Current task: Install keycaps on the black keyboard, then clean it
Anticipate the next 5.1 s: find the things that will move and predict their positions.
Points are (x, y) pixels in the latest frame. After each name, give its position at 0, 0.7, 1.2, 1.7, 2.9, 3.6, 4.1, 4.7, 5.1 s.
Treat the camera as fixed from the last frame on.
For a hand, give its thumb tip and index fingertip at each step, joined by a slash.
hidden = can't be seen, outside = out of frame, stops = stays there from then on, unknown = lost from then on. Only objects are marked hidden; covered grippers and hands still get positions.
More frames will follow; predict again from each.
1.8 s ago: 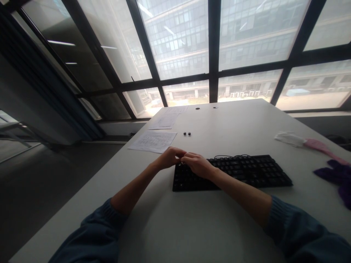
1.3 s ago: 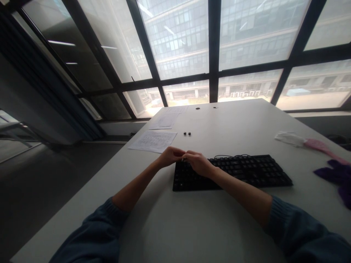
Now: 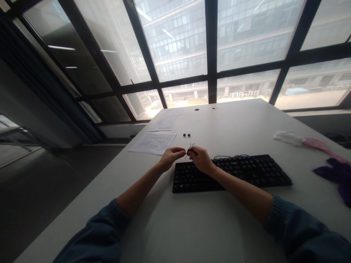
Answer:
black keycap: (185, 153) (193, 134) stops
left hand: (186, 153)/(186, 151) (194, 135)/(194, 129) (192, 135)/(192, 129) (190, 137)/(189, 127) stops

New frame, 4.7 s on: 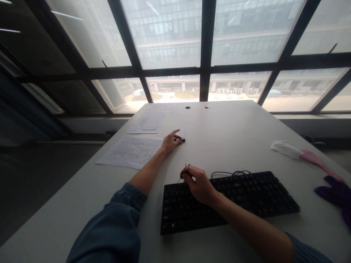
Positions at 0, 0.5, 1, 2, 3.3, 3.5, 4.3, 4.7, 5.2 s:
wire keycap puller: (184, 172) (184, 171) (184, 172) (192, 168) (190, 175) (190, 174) (198, 163) (201, 161) (198, 162)
left hand: (182, 141)/(179, 130) (180, 142)/(178, 130) (176, 142)/(176, 132) (176, 142)/(175, 131) (183, 185)/(189, 180) (188, 186)/(188, 182) (192, 172)/(194, 172) (191, 170)/(197, 169) (191, 171)/(195, 171)
right hand: (184, 175)/(182, 180) (184, 175)/(182, 180) (183, 175)/(182, 180) (192, 170)/(191, 175) (188, 177)/(186, 183) (189, 175)/(187, 181) (197, 164)/(194, 167) (200, 161)/(197, 164) (196, 164)/(193, 167)

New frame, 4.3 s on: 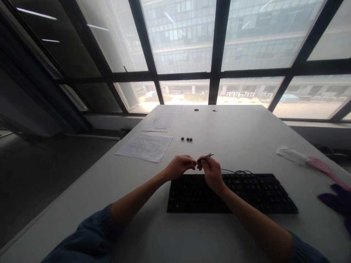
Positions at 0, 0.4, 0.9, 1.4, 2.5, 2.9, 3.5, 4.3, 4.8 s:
black keycap: (195, 164) hidden hidden hidden (194, 162) (195, 162) (190, 140) (193, 139) (193, 139)
left hand: (196, 167)/(198, 167) (195, 165)/(201, 165) (195, 166)/(199, 167) (196, 164)/(198, 167) (195, 165)/(196, 163) (195, 165)/(198, 162) (191, 143)/(192, 140) (194, 140)/(195, 135) (192, 141)/(193, 134)

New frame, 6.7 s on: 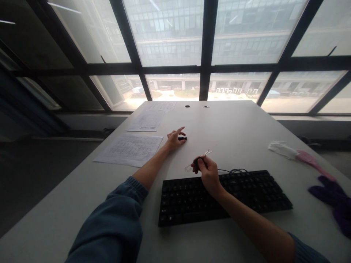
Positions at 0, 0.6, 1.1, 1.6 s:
wire keycap puller: (200, 160) (198, 164) (190, 170) (199, 165)
left hand: (184, 140)/(184, 127) (189, 150)/(194, 148) (188, 168)/(192, 170) (194, 179)/(197, 179)
right hand: (198, 158)/(195, 163) (196, 166)/(194, 171) (189, 172)/(190, 180) (197, 166)/(195, 172)

